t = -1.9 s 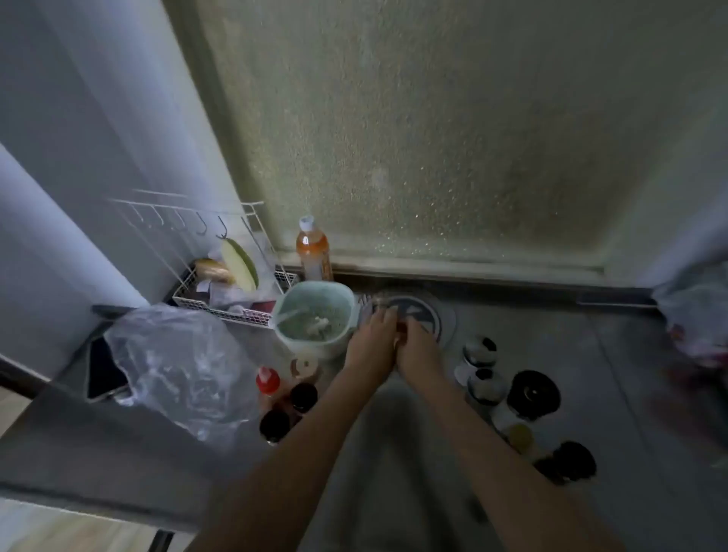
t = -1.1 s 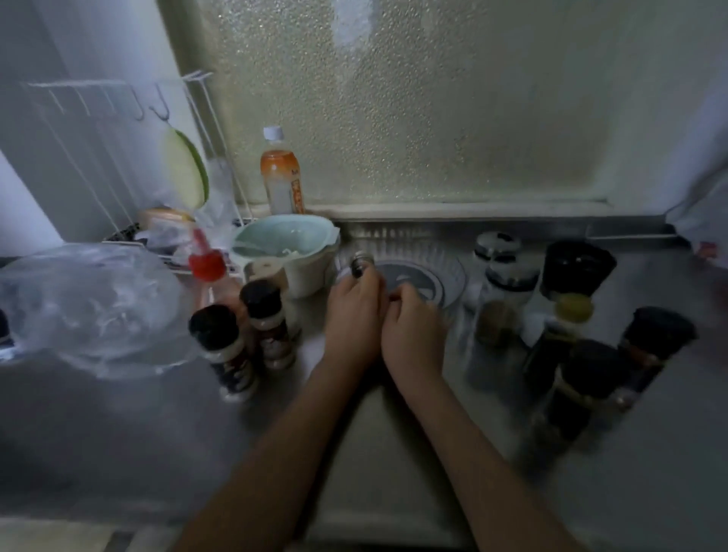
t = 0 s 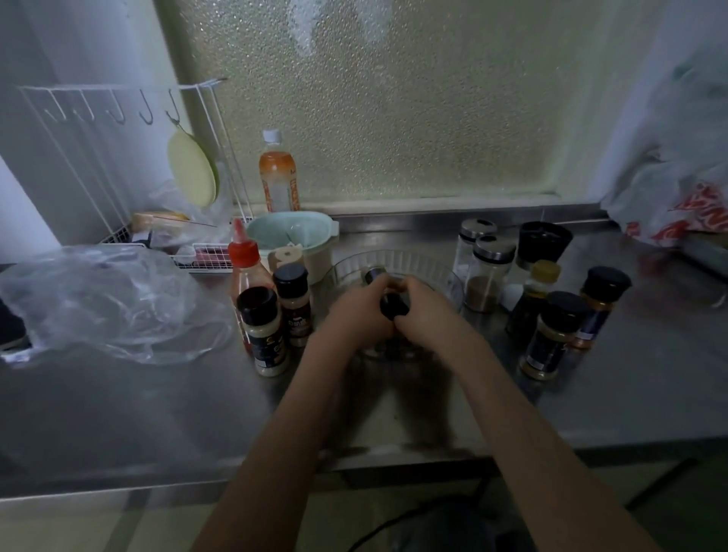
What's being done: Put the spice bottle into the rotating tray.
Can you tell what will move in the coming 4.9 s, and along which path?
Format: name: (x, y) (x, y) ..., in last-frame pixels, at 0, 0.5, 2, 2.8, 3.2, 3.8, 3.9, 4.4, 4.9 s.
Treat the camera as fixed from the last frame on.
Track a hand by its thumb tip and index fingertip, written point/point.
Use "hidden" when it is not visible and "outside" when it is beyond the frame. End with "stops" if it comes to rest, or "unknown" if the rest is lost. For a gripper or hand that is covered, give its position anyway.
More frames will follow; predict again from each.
black-capped spice bottle with dark label: (386, 294) (385, 281) (382, 247) stops
black-capped bottle of pale spice: (264, 331) (264, 331) (269, 307) (353, 243) stops
black-capped bottle of brown spice: (295, 305) (295, 305) (295, 305) (292, 294) (291, 289) (361, 283) (360, 283) (350, 286) (350, 286)
black-capped spice bottle with dark label: (553, 336) (553, 336) (546, 325) (392, 304) (382, 306) stops
yellow-capped dark bottle: (531, 300) (531, 300) (531, 300) (531, 300) (534, 291) (559, 279) (503, 261) (409, 287) (409, 287)
left hand: (396, 322)/(398, 288) (398, 263)/(387, 265) (292, 301)/(229, 277) (327, 280)/(304, 258) (307, 285)/(275, 255) (367, 281)/(358, 248) (366, 281)/(355, 244) (284, 281)/(246, 259) (273, 282)/(222, 277)
right hand: (396, 315)/(397, 283) (378, 295)/(378, 237) (521, 306)/(576, 294) (379, 322)/(401, 290) (497, 284)/(535, 268) (530, 271)/(575, 254) (486, 262)/(524, 239) (488, 269)/(511, 247) (569, 291)/(607, 287)

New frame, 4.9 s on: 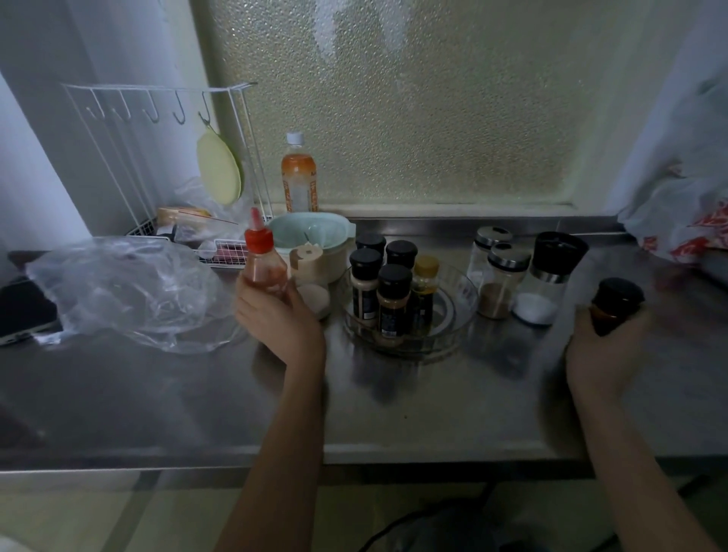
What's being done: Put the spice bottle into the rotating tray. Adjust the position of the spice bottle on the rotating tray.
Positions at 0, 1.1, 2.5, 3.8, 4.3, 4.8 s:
black-capped spice bottle with dark label: (394, 303) hidden (441, 268) (413, 251) stops
black-capped bottle of orange spice: (611, 312) (468, 287) (358, 244) stops
red-nozzle sauce bottle: (265, 273) (360, 254) (447, 221) stops
beige-capped shaker: (309, 280) (309, 280) (303, 260) (434, 293) (412, 290) (384, 282)
black-topped salt grinder: (547, 279) (547, 279) (547, 279) (559, 274) (586, 267) (470, 255)
left hand: (292, 280)/(244, 273) (376, 273)/(357, 255) (331, 267)/(296, 261) (449, 309)/(415, 270) (422, 297)/(391, 280) (398, 295)/(358, 254)
right hand: (583, 302)/(622, 300) (447, 295)/(463, 269) (429, 264)/(445, 231) (516, 289)/(559, 278) (527, 279)/(587, 260) (432, 270)/(470, 249)

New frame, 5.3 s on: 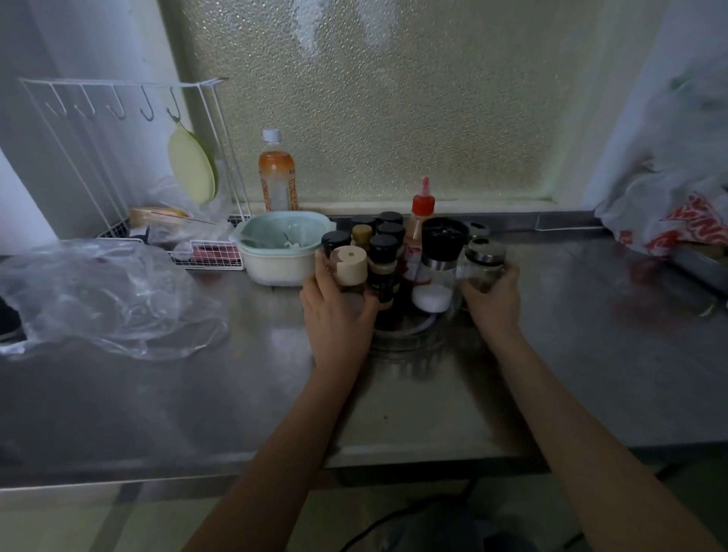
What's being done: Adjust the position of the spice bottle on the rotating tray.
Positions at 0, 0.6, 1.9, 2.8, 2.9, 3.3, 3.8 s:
steel-lidded jar of brown spice: (482, 271) (413, 285) (397, 285) (425, 229) stops
steel-lidded jar of white seasoning: (477, 233) (477, 233) (532, 275) (390, 226) stops
left hand: (369, 295)/(320, 255) (389, 304)/(383, 290) (417, 299)/(381, 281) (350, 284)/(347, 298) (324, 279)/(327, 292) (309, 283)/(320, 291) (298, 281)/(317, 290)
right hand: (459, 279)/(493, 264) (389, 296)/(420, 268) (501, 283)/(528, 277) (429, 330)/(454, 316) (426, 342)/(434, 335) (380, 370)/(377, 330) (462, 342)/(456, 314)

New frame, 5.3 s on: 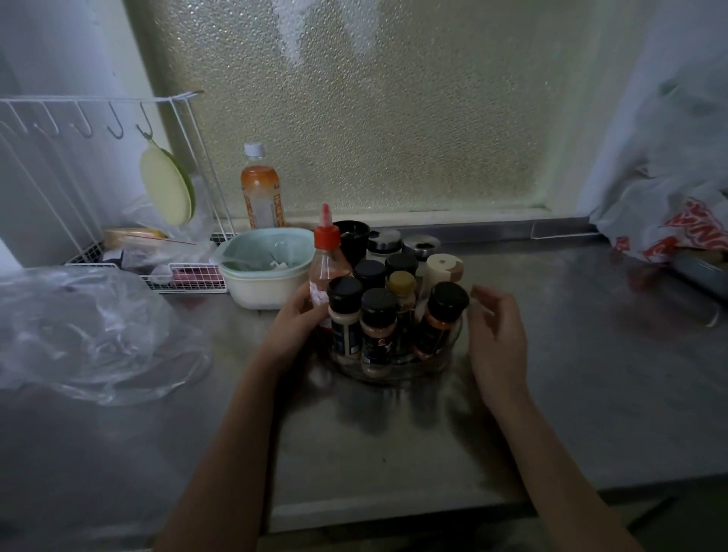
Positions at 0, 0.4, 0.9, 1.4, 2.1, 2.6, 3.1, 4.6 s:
black-capped bottle of brown spice: (379, 332) (379, 332) (379, 332) (379, 332) (379, 332) (401, 351) (391, 314) (393, 315)
black-capped bottle of orange spice: (439, 321) (435, 312) (437, 309) (473, 313) (409, 304) (409, 284) stops
yellow-capped dark bottle: (403, 300) (403, 300) (403, 300) (369, 317) (313, 344) (331, 325) (339, 327) (423, 306)
left hand: (341, 307)/(342, 290) (343, 315)/(340, 282) (325, 296)/(300, 273) (423, 279)/(403, 269) (237, 289)/(238, 258) (351, 320)/(340, 311) (370, 333)/(338, 299) (371, 344)/(343, 317)
right hand: (473, 302)/(473, 286) (419, 330)/(445, 296) (422, 322)/(443, 300) (445, 321)/(470, 302) (399, 320)/(416, 286) (417, 360)/(388, 320) (386, 329)/(402, 295) (415, 336)/(438, 324)

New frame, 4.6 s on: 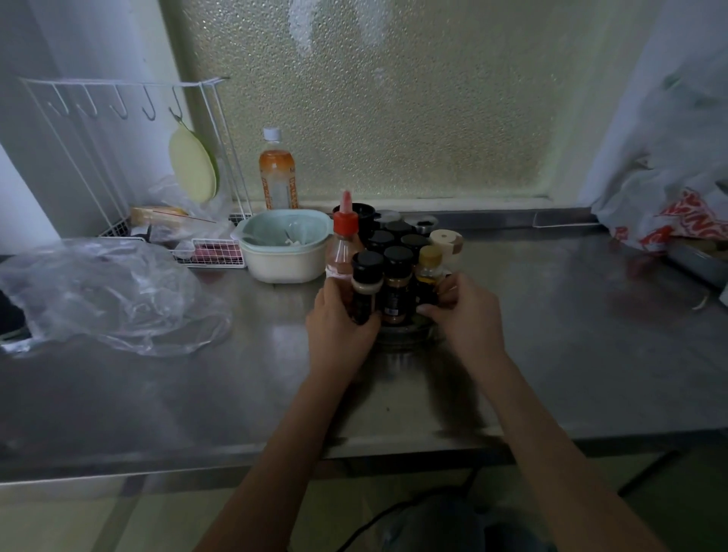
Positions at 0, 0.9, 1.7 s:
clear round rotating tray: (395, 312) (396, 310) (392, 282)
black-capped bottle of pale spice: (365, 289) (371, 287) (384, 266)
yellow-capped dark bottle: (427, 280) (431, 279) (429, 249)
left hand: (378, 312)/(353, 287) (369, 311)/(359, 321) (386, 302)/(374, 302)
right hand: (419, 307)/(440, 296) (425, 306)/(442, 305) (415, 301)/(421, 304)

